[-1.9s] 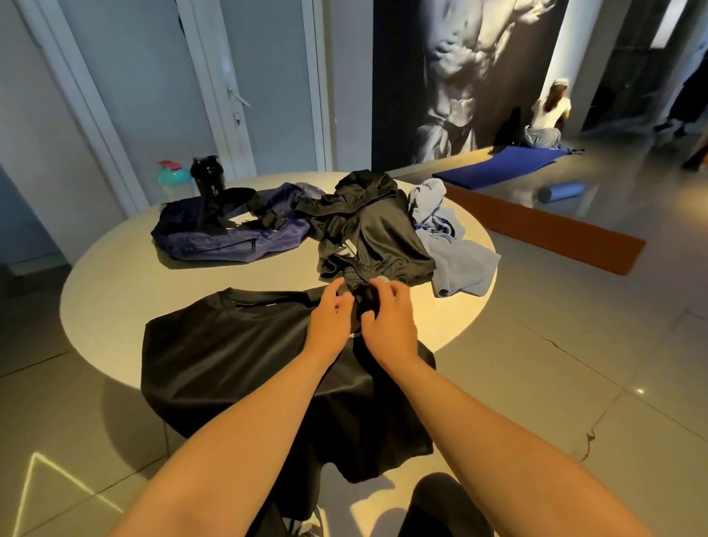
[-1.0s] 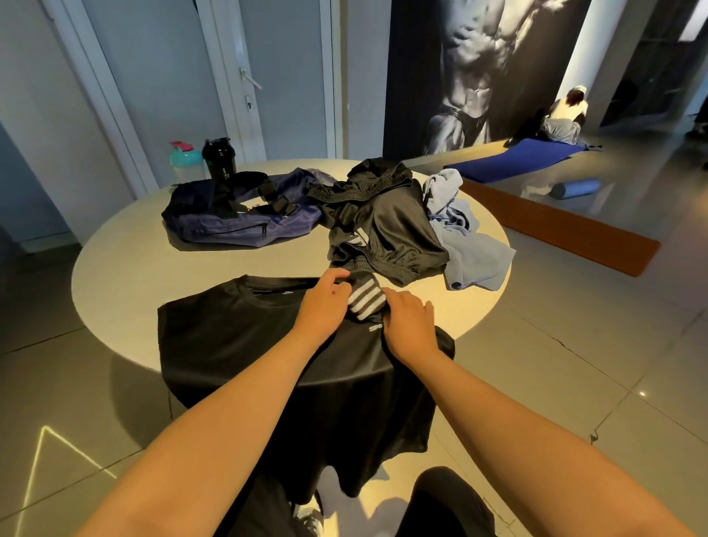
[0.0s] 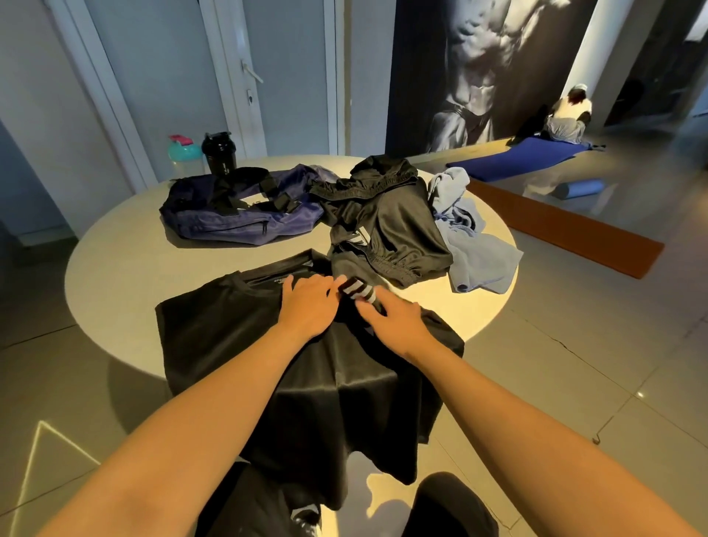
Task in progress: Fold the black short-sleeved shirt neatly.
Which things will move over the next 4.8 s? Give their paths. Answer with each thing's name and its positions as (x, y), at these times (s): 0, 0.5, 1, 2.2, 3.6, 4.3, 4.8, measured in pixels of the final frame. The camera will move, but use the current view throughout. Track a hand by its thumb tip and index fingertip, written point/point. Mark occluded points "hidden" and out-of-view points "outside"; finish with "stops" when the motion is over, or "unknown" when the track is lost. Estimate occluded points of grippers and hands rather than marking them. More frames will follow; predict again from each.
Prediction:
black short-sleeved shirt: (319, 365) (316, 375) (317, 368) (286, 361) (277, 395) (279, 397) (284, 394)
left hand: (331, 283)/(333, 277) (342, 310)/(336, 286) (344, 297)/(331, 277) (299, 289)/(298, 279) (192, 298)/(188, 282) (139, 305)/(163, 286) (213, 325)/(188, 306)
right hand: (359, 299)/(357, 310) (372, 315)/(400, 297) (359, 307)/(389, 285) (314, 289)/(328, 272) (234, 319)/(235, 288) (229, 320)/(234, 298) (234, 314)/(236, 296)

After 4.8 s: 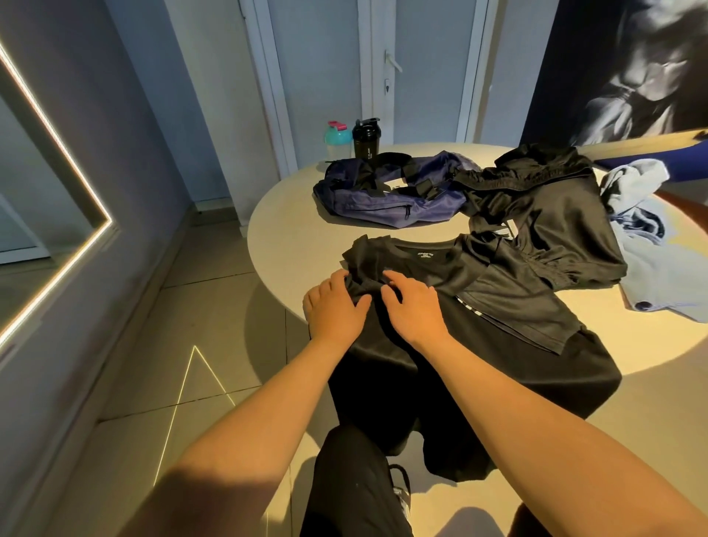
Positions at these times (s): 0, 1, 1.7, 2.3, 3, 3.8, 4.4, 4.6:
black short-sleeved shirt: (420, 371) (415, 369) (426, 373) (437, 353) (427, 344) (444, 234) (422, 298) (414, 300)
left hand: (365, 293)/(344, 273) (357, 287)/(352, 284) (363, 289)/(348, 274) (379, 272)/(382, 268) (398, 256)/(386, 228) (420, 145)/(431, 130) (385, 258)/(388, 239) (375, 294)/(372, 276)
right hand: (386, 286)/(386, 271) (377, 296)/(385, 264) (375, 301)/(378, 283) (439, 278)/(423, 267) (472, 267)/(465, 236) (488, 140)/(477, 122) (482, 258)/(478, 238) (472, 307)/(477, 254)

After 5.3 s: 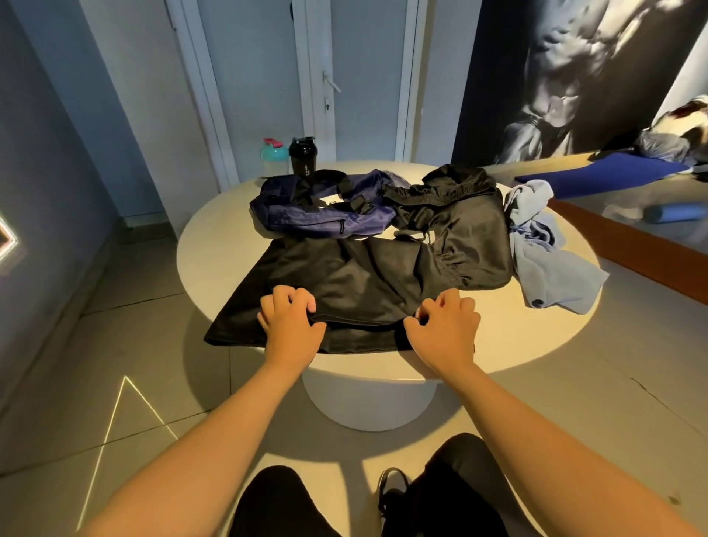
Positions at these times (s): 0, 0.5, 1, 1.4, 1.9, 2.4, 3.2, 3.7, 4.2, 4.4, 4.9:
black short-sleeved shirt: (348, 293) (352, 300) (338, 309) (330, 312) (323, 304) (329, 295) (312, 316) stops
left hand: (314, 324)/(310, 313) (319, 328)/(334, 319) (302, 293)/(301, 280) (291, 291)/(281, 281) (283, 270)/(268, 259) (317, 296)/(311, 279) (383, 306)/(376, 307) (392, 314)/(389, 283) (393, 310)/(389, 279) (393, 311)/(389, 284) (394, 311)/(389, 286)
right hand: (414, 318)/(424, 325) (402, 318)/(402, 324) (360, 298)/(365, 281) (356, 284)/(365, 282) (331, 272)/(348, 259) (339, 297)/(350, 280) (418, 286)/(424, 274) (409, 273)/(408, 272) (407, 274)/(413, 248) (403, 278)/(405, 268) (408, 285)/(409, 262)

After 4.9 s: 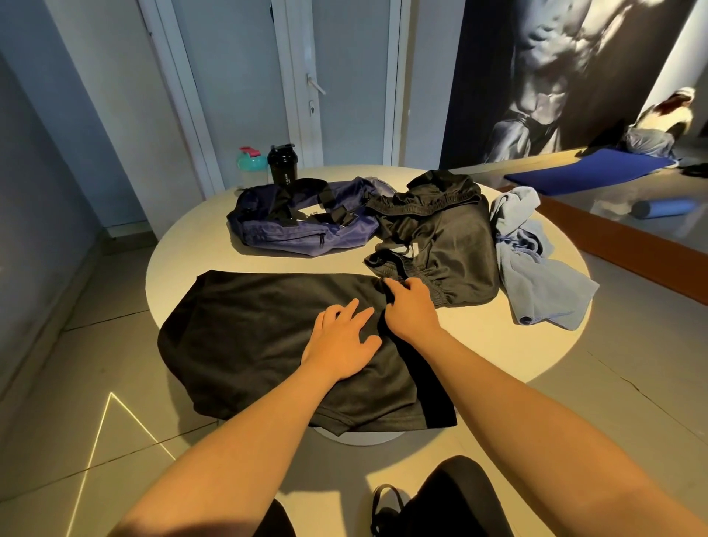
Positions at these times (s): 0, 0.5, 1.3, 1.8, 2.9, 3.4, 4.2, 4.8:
black short-sleeved shirt: (290, 338) (291, 340) (316, 333) (344, 351) (334, 305) (323, 299) (304, 319) (322, 331)
left hand: (375, 334)/(370, 305) (375, 334)/(370, 307) (408, 301)/(407, 290) (337, 299)/(344, 302) (300, 317)/(308, 307) (295, 316)/(300, 333) (262, 337)/(266, 308) (297, 314)/(303, 319)
right hand: (390, 304)/(392, 279) (398, 306)/(420, 278) (426, 293)/(411, 278) (387, 291)/(374, 270) (336, 328)/(343, 316) (318, 324)/(303, 317) (316, 342)/(318, 324) (342, 305)/(348, 296)

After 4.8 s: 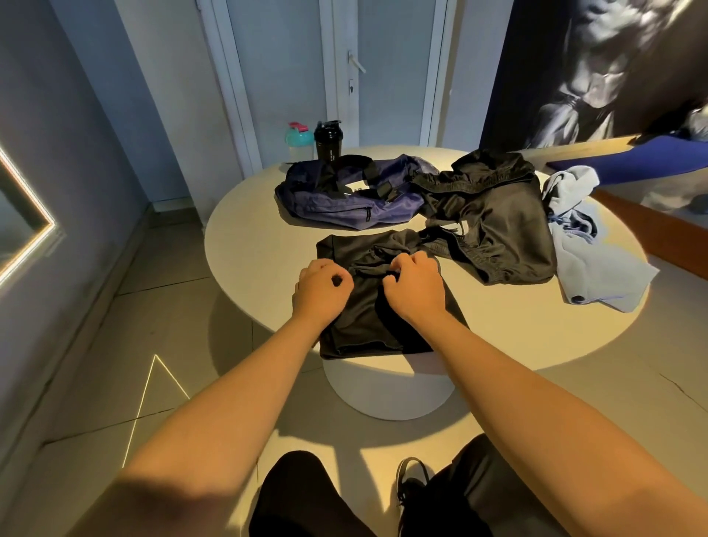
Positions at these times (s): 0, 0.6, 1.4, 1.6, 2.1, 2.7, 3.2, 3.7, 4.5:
black short-sleeved shirt: (371, 297) (369, 290) (361, 294) (361, 293) (377, 290) (374, 287) (371, 289) (361, 281) (354, 253)
left hand: (348, 279)/(354, 284) (342, 267)/(339, 252) (344, 275)/(349, 263) (342, 286)/(347, 275) (374, 333)/(370, 304) (391, 358)/(388, 326) (371, 310)/(374, 305) (334, 249)/(339, 245) (354, 267)/(331, 225)
right hand: (392, 273)/(396, 266) (379, 284)/(393, 263) (369, 281)/(379, 269) (371, 284)/(374, 274) (401, 311)/(406, 299) (402, 327)/(410, 317) (411, 345)/(403, 315) (402, 252)/(400, 254) (389, 235)/(390, 232)

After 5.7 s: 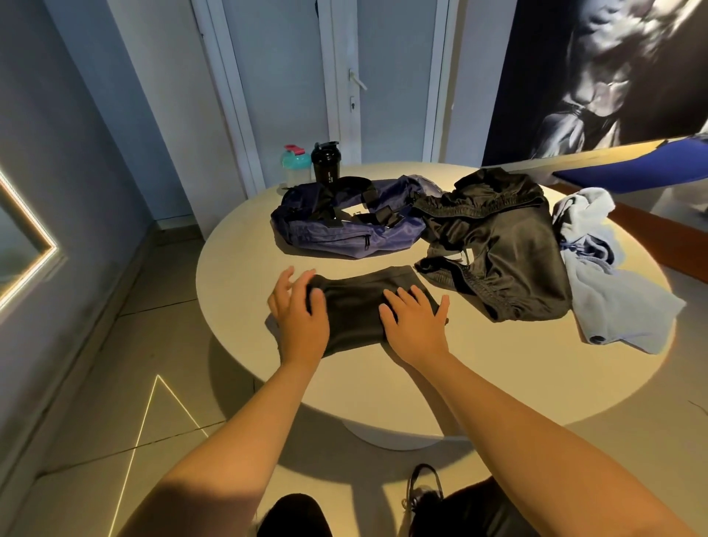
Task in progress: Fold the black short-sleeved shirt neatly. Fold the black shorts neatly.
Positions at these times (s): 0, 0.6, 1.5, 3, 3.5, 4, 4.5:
black short-sleeved shirt: (356, 310) (350, 291) (277, 263) (281, 268) stops
black shorts: (501, 244) (501, 244) (501, 244) (501, 244) (496, 224) (499, 210) (489, 220)
left hand: (314, 290)/(318, 274) (361, 321)/(362, 306) (308, 288)/(304, 275) (464, 316)/(463, 304) (499, 267)/(484, 242) (492, 212)/(489, 189) (494, 239)/(480, 225)
right hand: (386, 302)/(386, 290) (397, 314)/(399, 298) (344, 302)/(334, 300) (512, 313)/(506, 313) (530, 261)/(523, 261) (510, 240)/(522, 215) (508, 246)/(514, 229)

